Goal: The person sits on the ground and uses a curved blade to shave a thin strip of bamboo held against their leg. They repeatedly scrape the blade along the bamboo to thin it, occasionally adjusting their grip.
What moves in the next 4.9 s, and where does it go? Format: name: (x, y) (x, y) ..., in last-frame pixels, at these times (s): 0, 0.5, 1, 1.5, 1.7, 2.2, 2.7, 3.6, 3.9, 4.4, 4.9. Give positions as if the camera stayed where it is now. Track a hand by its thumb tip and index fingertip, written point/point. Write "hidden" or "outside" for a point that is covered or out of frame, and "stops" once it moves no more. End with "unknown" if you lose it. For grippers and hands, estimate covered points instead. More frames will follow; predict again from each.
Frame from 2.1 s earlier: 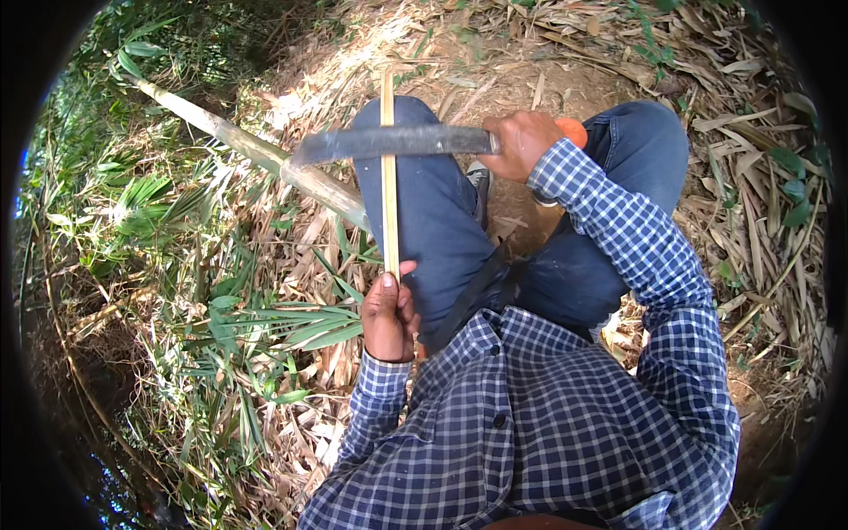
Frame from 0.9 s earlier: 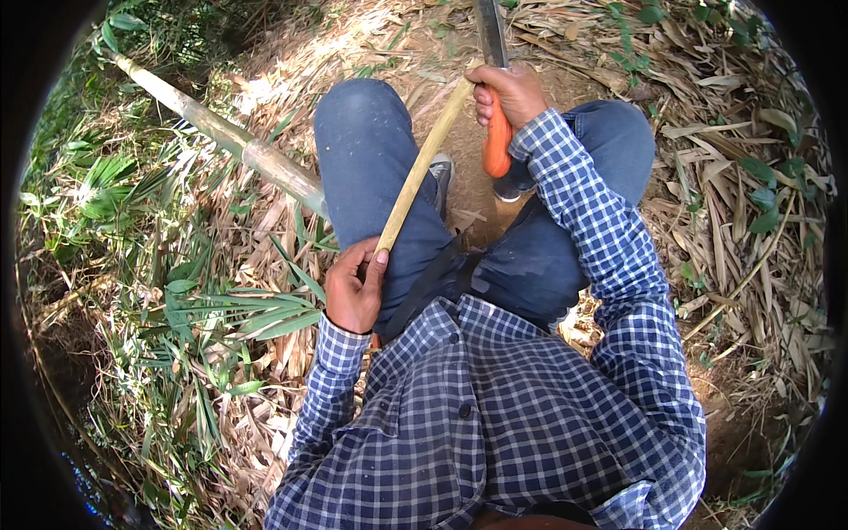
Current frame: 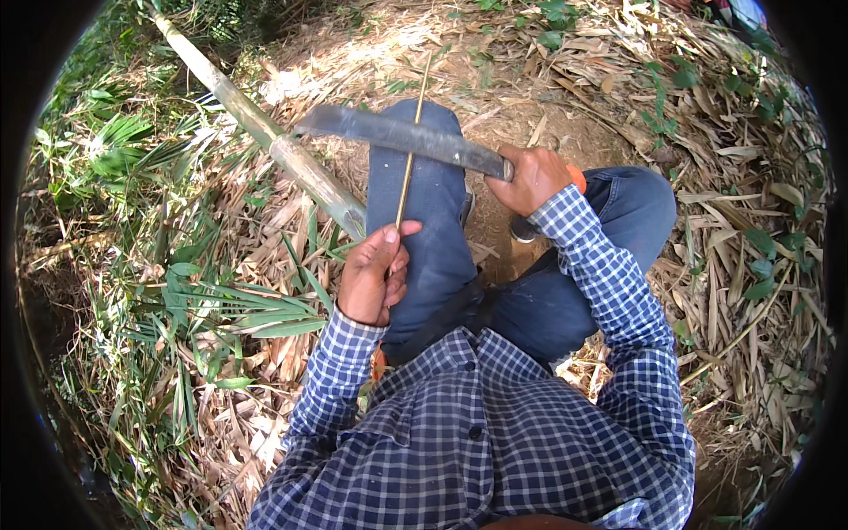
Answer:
machete with orange handle: (437, 144) (430, 165) (448, 103) (434, 210) (435, 172) (435, 172) (438, 181) (453, 113) (418, 235) (435, 178) (425, 215)
thin bamboo strip: (409, 162) (407, 184) (411, 187) (409, 184) (410, 188) (408, 195) (403, 203) (388, 206) (391, 228) (409, 245) (394, 251)
left hand: (391, 228)/(415, 227) (385, 274)/(409, 269) (387, 291)/(411, 286) (386, 280)/(410, 271) (387, 286)/(412, 277) (381, 296)/(406, 283) (378, 296)/(402, 281) (363, 291)/(400, 279) (379, 277)/(407, 265) (388, 298)/(407, 299) (372, 320)/(389, 313)
right hand: (493, 174)/(504, 164) (494, 185)/(504, 177) (503, 142)/(512, 134) (495, 213)/(502, 199) (499, 197)/(508, 187) (499, 187)/(505, 172) (498, 196)/(506, 185) (505, 163)/(512, 150) (485, 261)/(495, 244) (501, 220)/(509, 209) (493, 223)/(497, 208)

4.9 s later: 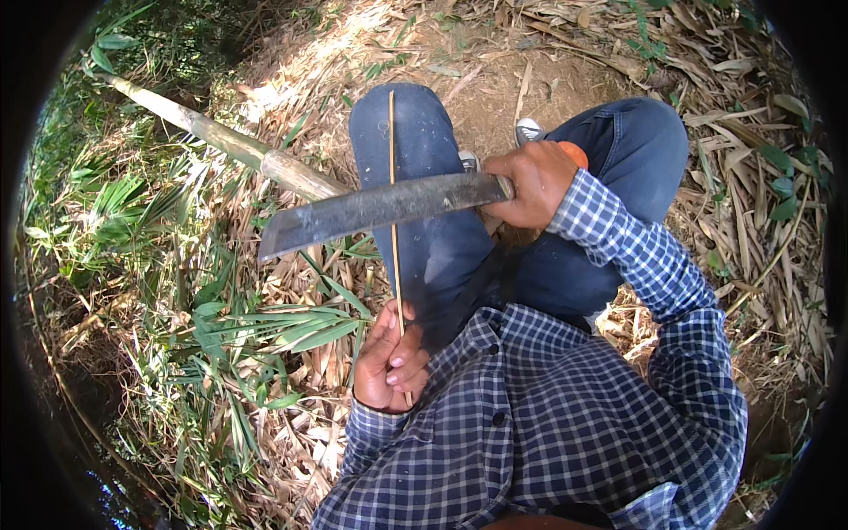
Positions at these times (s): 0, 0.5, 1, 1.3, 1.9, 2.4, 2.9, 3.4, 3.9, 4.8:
machete with orange handle: (421, 197) (423, 100) (422, 161) (428, 127) (444, 214) (438, 133) (443, 268) (434, 179) (423, 114) (440, 212)
thin bamboo strip: (395, 245) (397, 243) (404, 249) (406, 252) (408, 257) (411, 256) (410, 248) (403, 247) (398, 243) (394, 229)
left hand: (388, 320)/(404, 309) (387, 322)/(406, 308) (397, 316)/(418, 308) (402, 317)/(421, 309) (403, 311)/(434, 303) (405, 310)/(439, 302) (409, 313)/(431, 315) (399, 315)/(414, 318) (393, 312)/(411, 316) (387, 294)/(421, 274)
right hand: (493, 190)/(494, 173) (491, 136)/(494, 125) (510, 177)/(510, 162) (502, 154)/(501, 140) (513, 202)/(520, 187) (512, 151)/(514, 137) (508, 242)/(520, 226) (513, 179)/(512, 164) (500, 143)/(499, 130) (518, 218)/(526, 204)

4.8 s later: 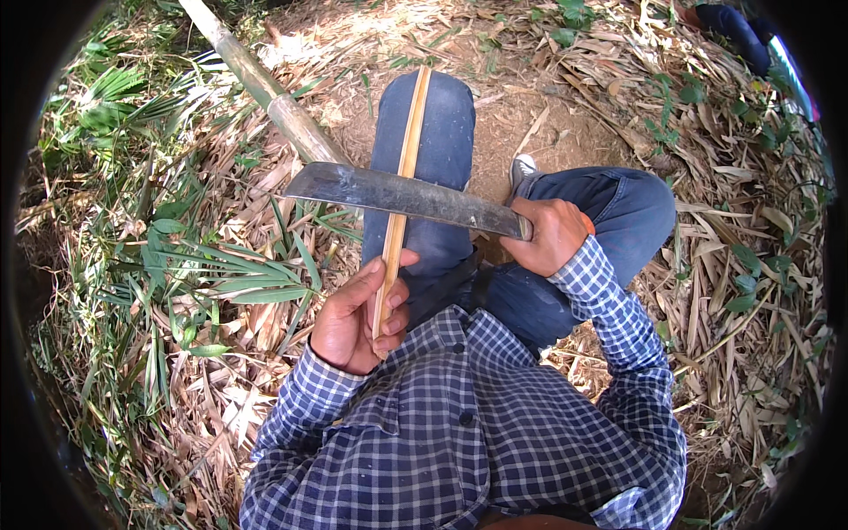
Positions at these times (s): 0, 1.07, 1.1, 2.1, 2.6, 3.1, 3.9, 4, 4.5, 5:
machete with orange handle: (440, 204) (437, 185) (435, 187) (445, 130) (420, 239) (447, 161) (452, 128) (465, 104) (444, 146) (440, 158)
left hand: (374, 261)/(411, 253) (373, 275)/(403, 258) (373, 275)/(404, 257) (365, 289)/(397, 272) (365, 275)/(400, 258) (365, 279)/(396, 258) (362, 287)/(391, 267) (364, 286)/(393, 264) (369, 280)/(387, 254) (374, 287)/(391, 261)
right hand: (510, 233)/(520, 223) (507, 218)/(517, 206) (507, 216)/(517, 203) (509, 159)/(513, 149) (491, 239)/(500, 227) (510, 196)/(518, 188) (508, 161)/(512, 151) (511, 151)/(517, 143) (501, 183)/(507, 172) (503, 181)/(508, 169)

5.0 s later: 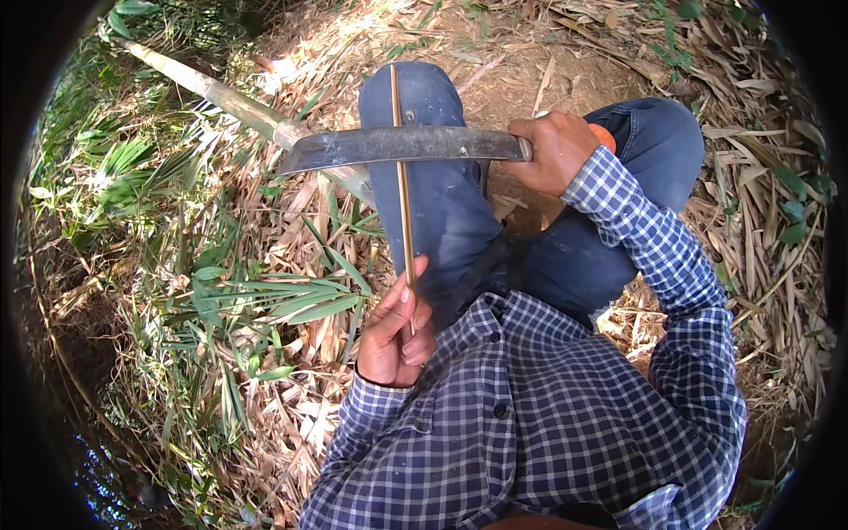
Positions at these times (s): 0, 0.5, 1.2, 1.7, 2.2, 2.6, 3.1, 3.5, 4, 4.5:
machete with orange handle: (443, 143) (452, 223) (447, 146) (457, 71) (452, 207) (447, 193) (439, 136) (435, 138) (436, 230) (432, 123)
thin bamboo strip: (404, 201) (416, 195) (416, 193) (403, 180) (396, 155) (399, 161) (402, 176) (399, 186) (403, 183) (397, 190)
left hand: (402, 291)/(417, 259) (418, 287)/(420, 256) (421, 289)/(426, 257) (410, 291)/(413, 258) (401, 236)/(405, 215) (403, 244)/(411, 219) (400, 264)/(414, 234) (396, 280)/(412, 251) (392, 276)/(415, 248) (384, 285)/(409, 255)
right hand: (513, 149)/(517, 136) (515, 208)/(527, 192) (524, 151)/(525, 136) (522, 117)/(532, 101) (507, 216)/(516, 194) (503, 200)/(505, 175) (507, 156)/(512, 141) (504, 147)/(506, 130) (498, 223)/(496, 205) (497, 147)/(503, 129)

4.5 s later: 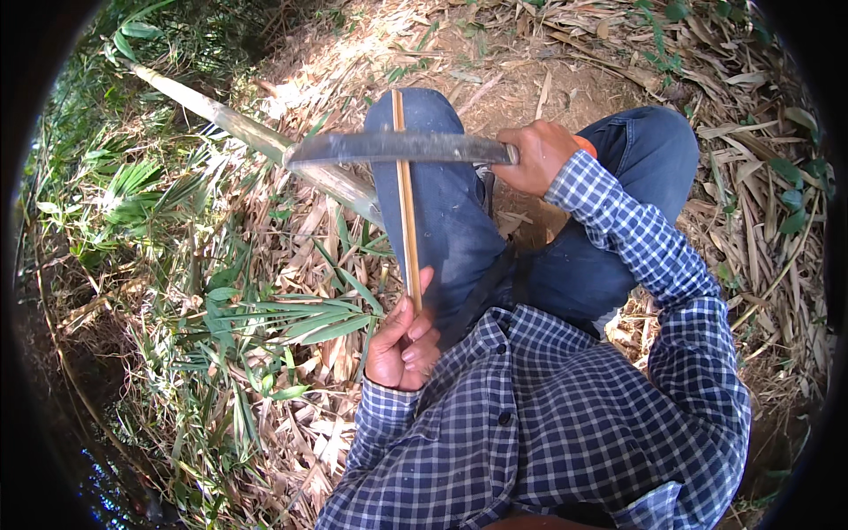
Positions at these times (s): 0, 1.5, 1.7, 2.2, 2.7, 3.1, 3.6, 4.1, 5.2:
machete with orange handle: (437, 147) (436, 216) (437, 241) (430, 204) (427, 197) (425, 163) (426, 177) (443, 47) outside
thin bamboo strip: (407, 212) (398, 218) (407, 217) (414, 219) (415, 219) (410, 201) (405, 207) (384, 162) (481, 160)
left hand: (399, 303)/(421, 274) (393, 299)/(415, 269) (398, 303)/(421, 274) (402, 300)/(427, 271) (404, 304)/(429, 274) (398, 302)/(422, 273) (392, 295)/(422, 288) (393, 276)/(387, 245) (498, 112)/(481, 103)
right hand: (499, 166)/(504, 149) (498, 216)/(503, 196) (499, 230)/(503, 212) (493, 212)/(500, 196) (486, 196)/(490, 180) (475, 183)/(480, 161) (481, 182)/(489, 171) (487, 111)/(488, 108) (495, 41)/(504, 55)

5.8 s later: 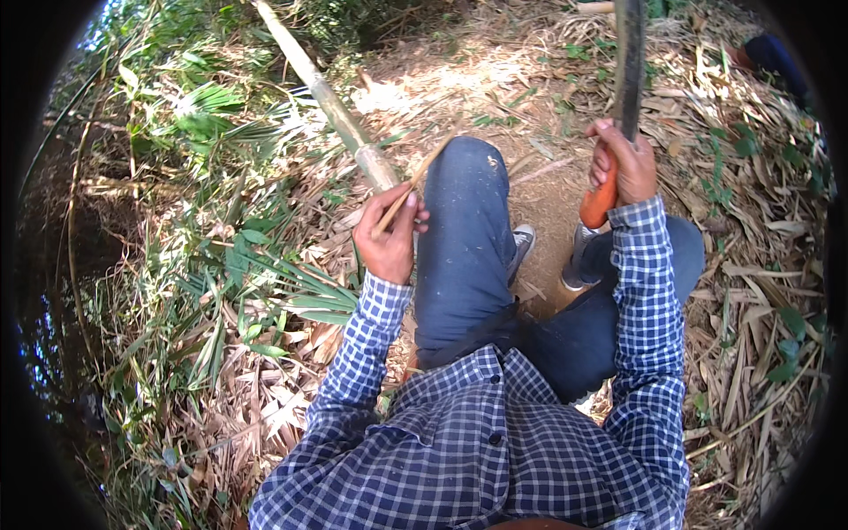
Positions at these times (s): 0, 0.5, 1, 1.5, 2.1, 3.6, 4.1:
machete with orange handle: (628, 95) (596, 114) (492, 145) (490, 213) stops
thin bamboo strip: (411, 184) (442, 190) (452, 194) (473, 199) (467, 209) stops
left hand: (412, 199)/(406, 184) (439, 233)/(446, 224) (444, 227)/(455, 226) (456, 250)/(467, 262) (444, 273)/(455, 285) (453, 282)/(463, 296) (441, 260)/(474, 269)
right hand: (600, 123)/(589, 133) (574, 144)/(572, 153) (534, 208)/(544, 199) (534, 243)/(544, 228) (535, 239)/(544, 225) (541, 240)/(546, 226) (541, 252)/(547, 236)

